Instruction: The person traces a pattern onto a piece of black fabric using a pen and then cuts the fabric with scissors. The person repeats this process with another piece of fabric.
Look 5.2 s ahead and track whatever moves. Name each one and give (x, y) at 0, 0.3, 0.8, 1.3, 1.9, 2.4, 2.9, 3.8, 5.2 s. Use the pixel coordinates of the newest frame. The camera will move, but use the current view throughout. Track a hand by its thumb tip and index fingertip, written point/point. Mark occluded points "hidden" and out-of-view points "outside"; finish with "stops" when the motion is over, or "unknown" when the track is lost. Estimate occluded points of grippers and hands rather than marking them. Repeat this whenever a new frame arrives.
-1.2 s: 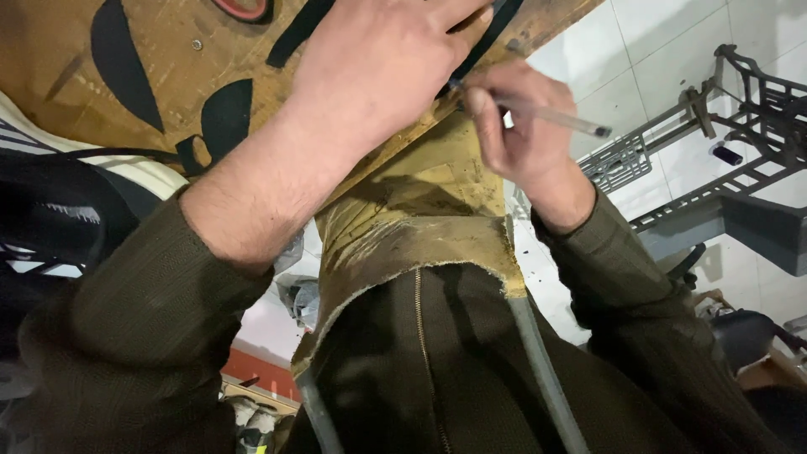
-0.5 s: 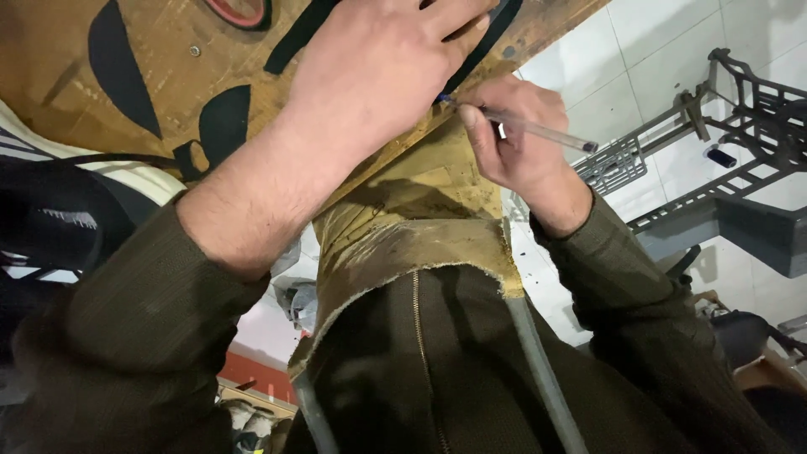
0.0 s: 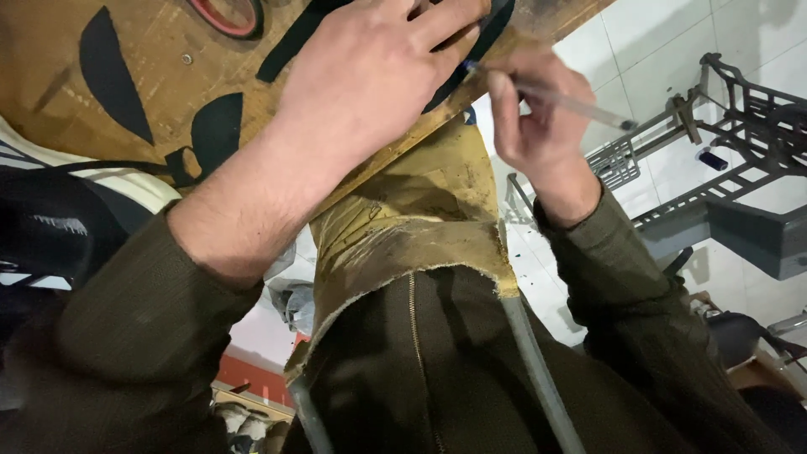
clear ballpoint pen: (551, 96) (555, 90) (576, 70) (590, 60) (609, 39) (678, 33) outside outside outside
large black fabric piece: (303, 28) (303, 28) (303, 28) (303, 28) (303, 28) (303, 28) (303, 28) (412, 14) (377, 88)
dark gray half-moon pattern piece: hidden hidden (474, 28) (476, 22) (473, 23) (464, 34) (459, 10) (381, 196) (278, 143)
left hand: (417, 54)/(456, 34) (413, 53)/(454, 35) (438, 46)/(458, 27) (458, 39)/(463, 13) (456, 35)/(461, 9) (396, 56)/(469, 18) (456, 76)/outside (394, 206)/(377, 186) (282, 298)/(265, 275)
right hand: (495, 74)/(496, 77) (499, 66)/(491, 67) (520, 42)/(521, 40) (530, 33)/(526, 34) (553, 18)/(551, 7) (637, 58)/(592, 72) (595, 37)/(626, 20) outside unknown

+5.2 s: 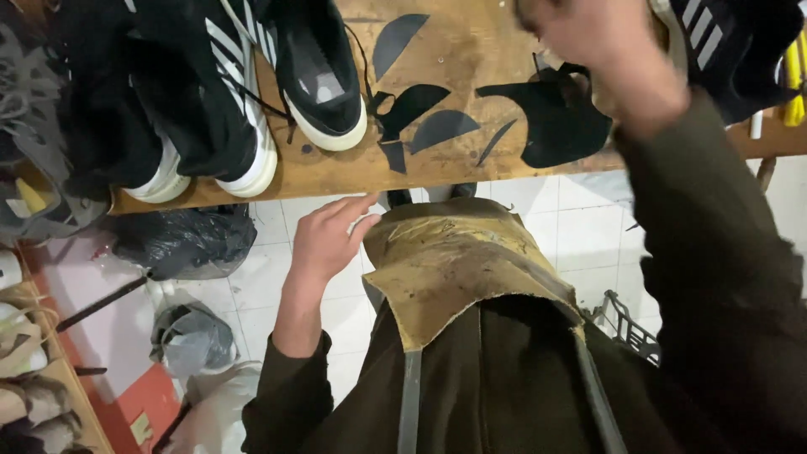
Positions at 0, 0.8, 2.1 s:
scissors with red and black handles: hidden (696, 211) (565, 118)
large black fabric piece: (557, 120) (562, 121) (548, 144)
left hand: (377, 219)/(377, 197) (572, 166)/(599, 144) (554, 198)/(545, 199)

